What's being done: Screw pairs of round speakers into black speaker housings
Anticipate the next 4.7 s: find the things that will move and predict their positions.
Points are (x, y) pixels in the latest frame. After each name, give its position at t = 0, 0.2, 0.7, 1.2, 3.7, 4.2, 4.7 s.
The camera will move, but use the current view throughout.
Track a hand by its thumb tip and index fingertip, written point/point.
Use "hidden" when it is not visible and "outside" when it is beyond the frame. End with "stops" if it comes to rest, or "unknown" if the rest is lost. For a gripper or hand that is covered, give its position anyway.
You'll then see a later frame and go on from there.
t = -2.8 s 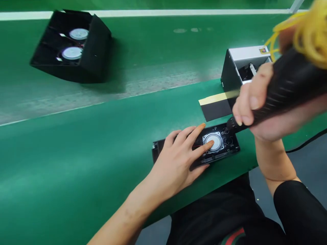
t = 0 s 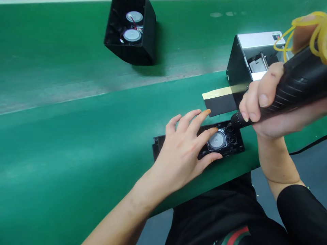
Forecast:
black electric screwdriver with yellow bands: (289, 85) (277, 85) (254, 84) (256, 83) hidden hidden (205, 150)
round speaker with red wire: hidden hidden hidden hidden (131, 132) (131, 141) (134, 174)
left hand: (219, 150)/(215, 132) (220, 160)/(217, 137) (213, 156)/(218, 138) (214, 156)/(218, 137) (115, 119)/(136, 134) (134, 144)/(138, 129) (112, 180)/(136, 156)

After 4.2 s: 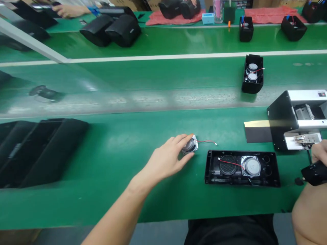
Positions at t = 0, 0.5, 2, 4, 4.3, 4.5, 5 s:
black electric screwdriver with yellow bands: hidden (257, 172) (269, 156) outside outside hidden outside
round speaker with red wire: (190, 145) (200, 173) (234, 167) hidden (244, 162) stops
left hand: (192, 148)/(194, 137) (190, 171)/(196, 158) (224, 168)/(231, 166) unknown

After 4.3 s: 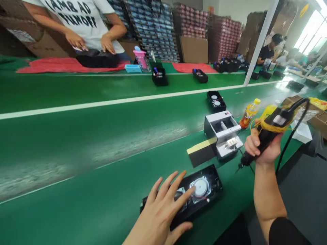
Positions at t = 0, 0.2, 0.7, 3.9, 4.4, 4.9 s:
black electric screwdriver with yellow bands: (268, 134) (277, 119) (257, 118) hidden (240, 139) (255, 126)
left hand: (181, 216)/(192, 192) (182, 209)/(195, 191) (190, 209)/(202, 193) (199, 218)/(206, 190) (193, 213)/(202, 194) (185, 207)/(190, 188)
right hand: (283, 130)/(255, 127) (289, 123)/(253, 117) (264, 123)/(241, 123) unknown

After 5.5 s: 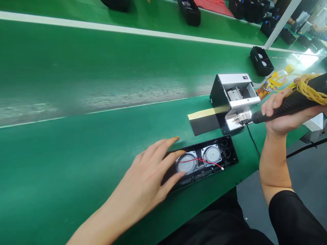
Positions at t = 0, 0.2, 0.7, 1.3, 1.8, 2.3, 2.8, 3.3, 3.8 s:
black electric screwdriver with yellow bands: (294, 102) (293, 103) (293, 110) (221, 117) (198, 118) (199, 122) (200, 123) (199, 120) hidden
left hand: (181, 169)/(183, 155) (182, 169)/(183, 156) (183, 169)/(187, 155) (190, 173)/(189, 157) (190, 173)/(190, 158) (190, 174)/(190, 157) (191, 174)/(190, 158) (191, 173)/(190, 157) (190, 173)/(192, 157)
right hand: outside/(279, 106) outside/(276, 110) outside/(289, 91) unknown

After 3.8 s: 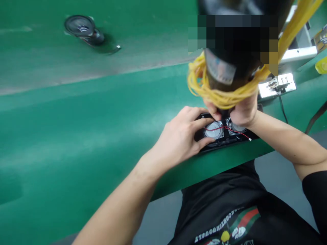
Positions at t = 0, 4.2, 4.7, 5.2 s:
black electric screwdriver with yellow bands: hidden (306, 84) (299, 42) (290, 51)
empty black speaker housing: hidden outside (12, 71) (45, 138)
left hand: (213, 135)/(215, 122) (16, 29)/outside unknown

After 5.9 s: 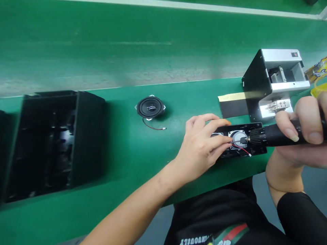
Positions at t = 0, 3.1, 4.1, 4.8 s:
black electric screwdriver with yellow bands: (291, 133) (245, 98) outside outside
left hand: (229, 140)/(229, 142) (218, 148)/(216, 134) (207, 159)/(216, 142) (202, 155)/(214, 143)
right hand: outside (255, 96)/(222, 97) outside unknown

